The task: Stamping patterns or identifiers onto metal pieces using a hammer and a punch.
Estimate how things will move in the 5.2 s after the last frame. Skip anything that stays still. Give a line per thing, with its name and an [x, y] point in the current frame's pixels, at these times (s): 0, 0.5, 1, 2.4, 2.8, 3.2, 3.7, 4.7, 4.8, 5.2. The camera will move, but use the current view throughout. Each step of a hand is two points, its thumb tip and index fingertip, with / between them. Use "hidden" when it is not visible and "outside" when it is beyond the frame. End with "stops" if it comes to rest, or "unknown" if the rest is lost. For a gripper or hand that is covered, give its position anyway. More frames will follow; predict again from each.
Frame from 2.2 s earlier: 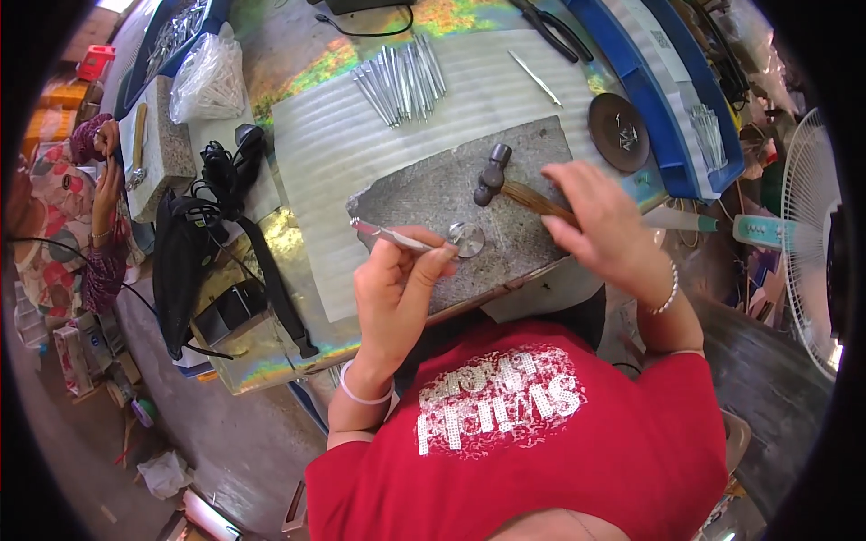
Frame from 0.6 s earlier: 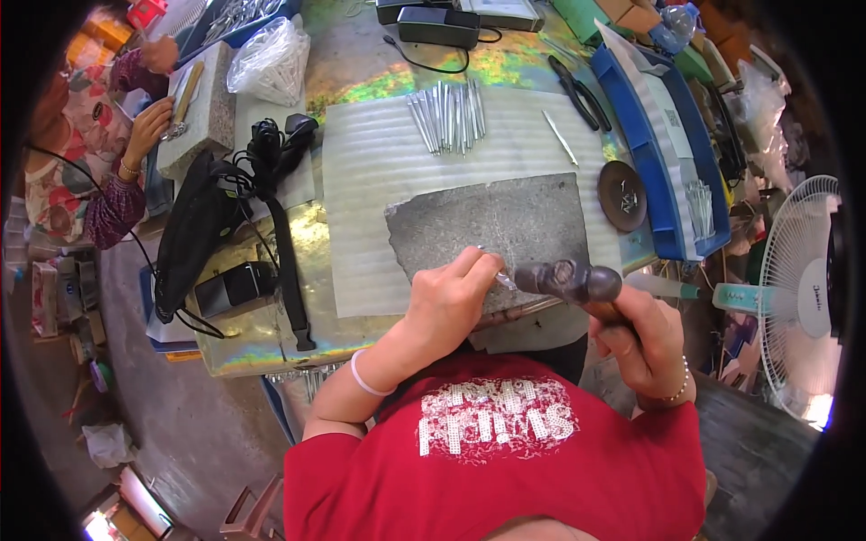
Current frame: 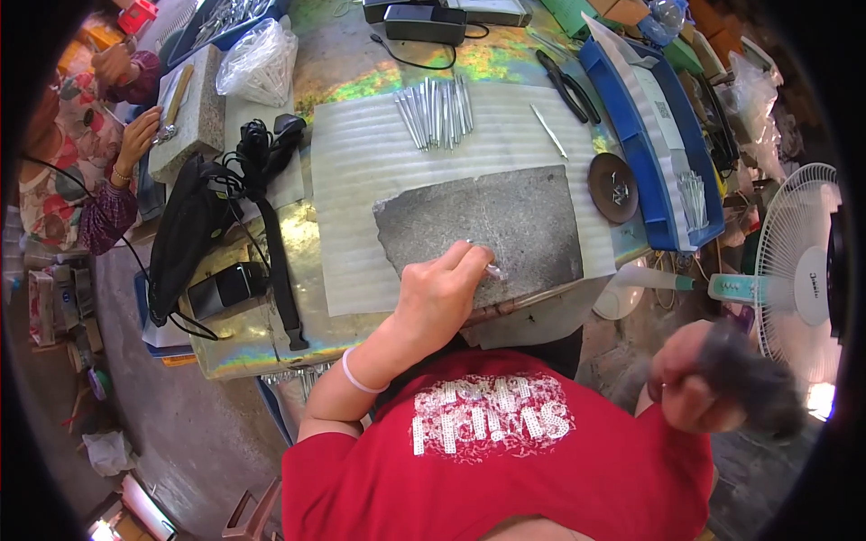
ball-peen hammer with wooden handle: [728, 372] [550, 223] [532, 223] stops
slim silver metal piece: [487, 265] [399, 228] [408, 228] [491, 298] [490, 309] [486, 312] [489, 334] [509, 339] [511, 339] [521, 346]
slim silver metal piece: [548, 131] [548, 131] [548, 131] [499, 289] [498, 298] [497, 310] [506, 330] [521, 336] [522, 337] [527, 344]
left hand: [476, 268]/[486, 262] [426, 240]/[437, 241] [430, 235]/[432, 226] [494, 307]/[484, 297] [492, 311]/[486, 308] [497, 291]/[487, 289] [508, 306]/[490, 307] unknown
right hand: [604, 366]/[595, 307] [566, 250]/[563, 213] [538, 123]/[546, 108] [495, 291]/[501, 282] [497, 293]/[508, 292] [499, 248]/[507, 261] [509, 260]/[512, 275] [546, 276]/[540, 287] [546, 277]/[542, 288] [552, 287]/[548, 301]

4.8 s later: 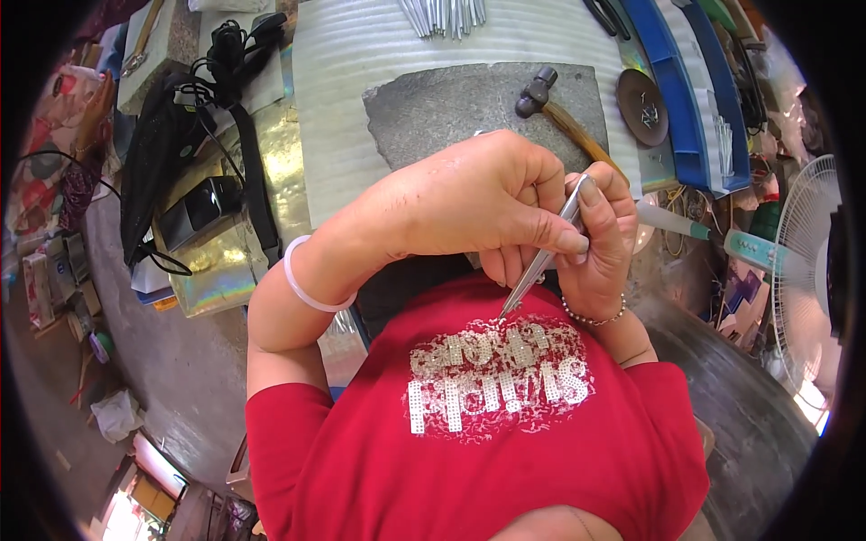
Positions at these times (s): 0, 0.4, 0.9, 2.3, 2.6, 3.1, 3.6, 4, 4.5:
slim silver metal piece: [543, 253] [554, 264] [547, 272] [519, 251] [519, 236] [528, 234] [525, 231] [529, 218] [564, 215]
slim silver metal piece: [548, 254] [557, 264] [547, 273] [525, 253] [525, 239] [532, 238] [531, 234] [535, 222] [571, 219]
left hand: [578, 241]/[536, 230] [584, 238]/[554, 247] [577, 243]/[545, 255] [537, 200]/[524, 218] [532, 185]/[521, 207] [548, 183]/[532, 203] [547, 178]/[530, 201] [560, 165]/[537, 188] [607, 181]/[569, 192]
right hand: [588, 179]/[580, 194] [594, 193]/[587, 210] [583, 200]/[581, 215] [558, 174]/[558, 200] [553, 162]/[558, 189] [567, 164]/[567, 185] [567, 159]/[567, 180] [579, 145]/[569, 167] [618, 151]/[600, 168]

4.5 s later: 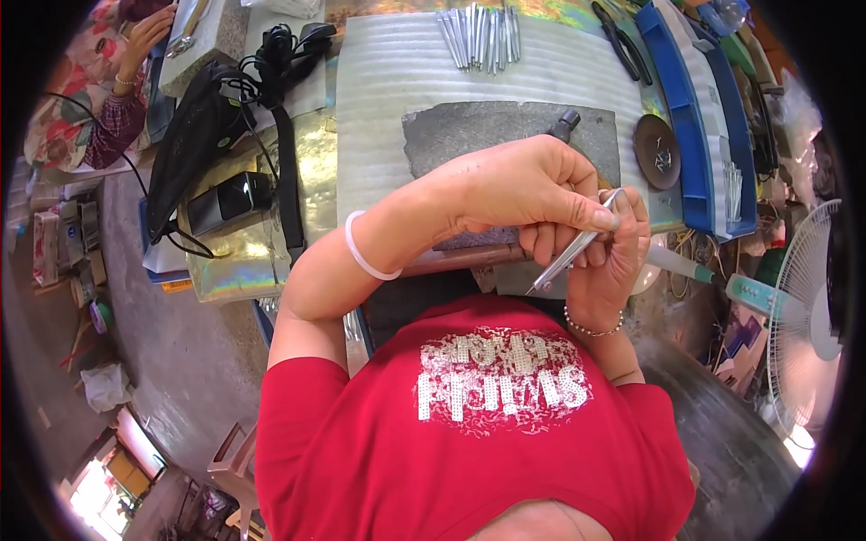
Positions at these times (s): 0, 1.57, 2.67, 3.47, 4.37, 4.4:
slim silver metal piece: [574, 246] [437, 50] hidden hidden hidden hidden
slim silver metal piece: [579, 250] hidden [610, 79] stops
bunch of silver metal pieces: [479, 38] [479, 38] [479, 38] [447, 24] [407, 1] [418, 4]
left hand: [614, 219]/[580, 226] [440, 35]/[426, 36] [490, 43]/[418, 6] [455, 38]/[422, 1] [423, 17]/outside [429, 18]/outside
right hand: [627, 193]/[609, 207] [590, 47]/[594, 42] [507, 28]/[522, 15] [557, 54]/[557, 26] [536, 159]/[532, 123] [516, 188]/[514, 152]

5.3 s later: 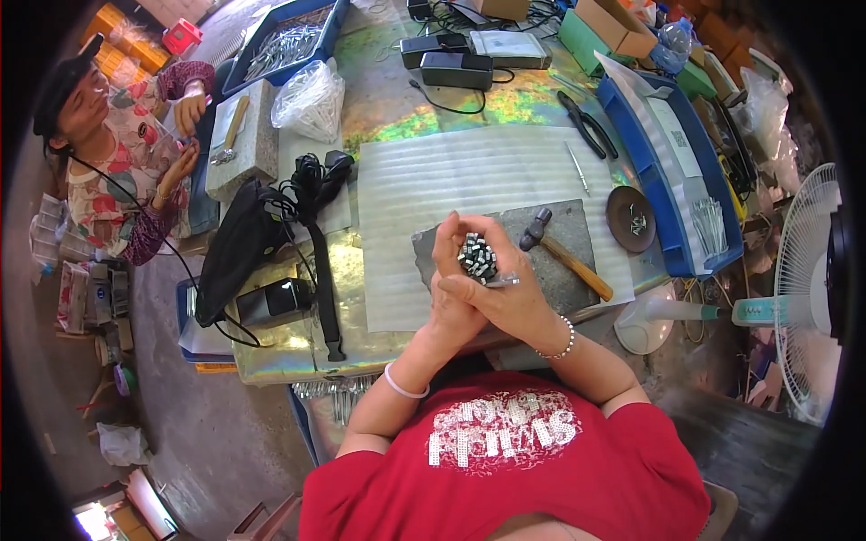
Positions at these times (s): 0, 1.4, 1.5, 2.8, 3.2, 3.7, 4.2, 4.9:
bunch of silver metal pieces: [476, 258] [488, 330] [499, 288] [465, 269] [468, 385] [476, 381] [479, 379] [450, 394]
left hand: [497, 267]/[450, 216] [442, 259]/[496, 294] [426, 272]/[457, 258] [489, 279]/[480, 275] [482, 397]/[500, 382] [493, 407]/[496, 389] [497, 414]/[500, 386] [451, 397]/[470, 388]
right hand: [441, 288]/[462, 223] [498, 323]/[499, 305] [497, 323]/[495, 303] [520, 319]/[517, 276] [474, 387]/[455, 363] [458, 386]/[448, 367] [459, 400]/[453, 373] [434, 378]/[424, 376]

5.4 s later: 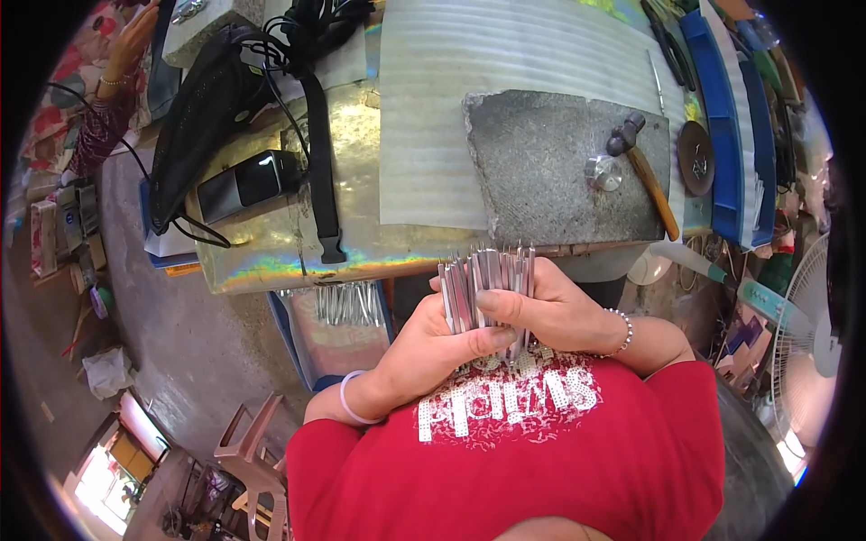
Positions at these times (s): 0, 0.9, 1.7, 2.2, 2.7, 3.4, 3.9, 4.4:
bunch of silver metal pieces: [487, 300] [496, 291] [490, 293] [498, 299] [523, 296] [508, 298] [494, 298] [493, 301]
left hand: [505, 332]/[514, 303] [504, 315]/[512, 282] [494, 318]/[507, 287] [498, 331]/[507, 295] [521, 326]/[527, 282] [512, 322]/[526, 298] [493, 308]/[515, 290] [491, 314]/[512, 308]
right hand: [480, 305]/[451, 292] [497, 277]/[473, 280] [501, 273]/[473, 277] [507, 291]/[476, 290] [533, 289]/[502, 282] [505, 296]/[488, 285] [487, 288]/[484, 286] [485, 285]/[475, 283]

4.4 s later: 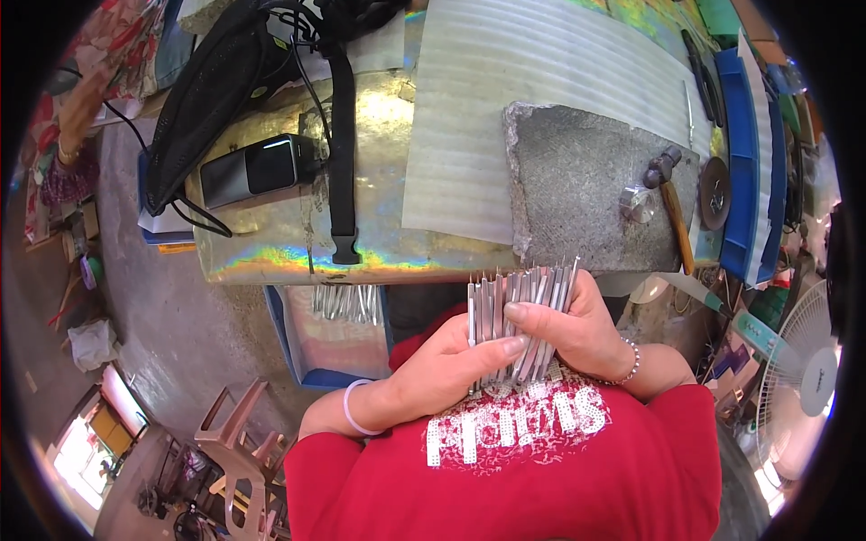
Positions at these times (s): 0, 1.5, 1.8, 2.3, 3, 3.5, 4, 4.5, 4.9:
left hand: [515, 337]/[534, 331] [507, 345]/[530, 329] [508, 346]/[529, 325] [502, 338]/[528, 322] [498, 345]/[524, 329] [502, 346]/[524, 325] [505, 349]/[524, 325] [513, 344]/[532, 322] [499, 327]/[529, 321]
right hand: [514, 308]/[501, 304] [515, 322]/[490, 267] [515, 322]/[493, 264] [515, 320]/[500, 267] [509, 326]/[499, 296] [506, 321]/[499, 298] [505, 319]/[496, 296] [513, 315]/[500, 296] [517, 306]/[502, 285]

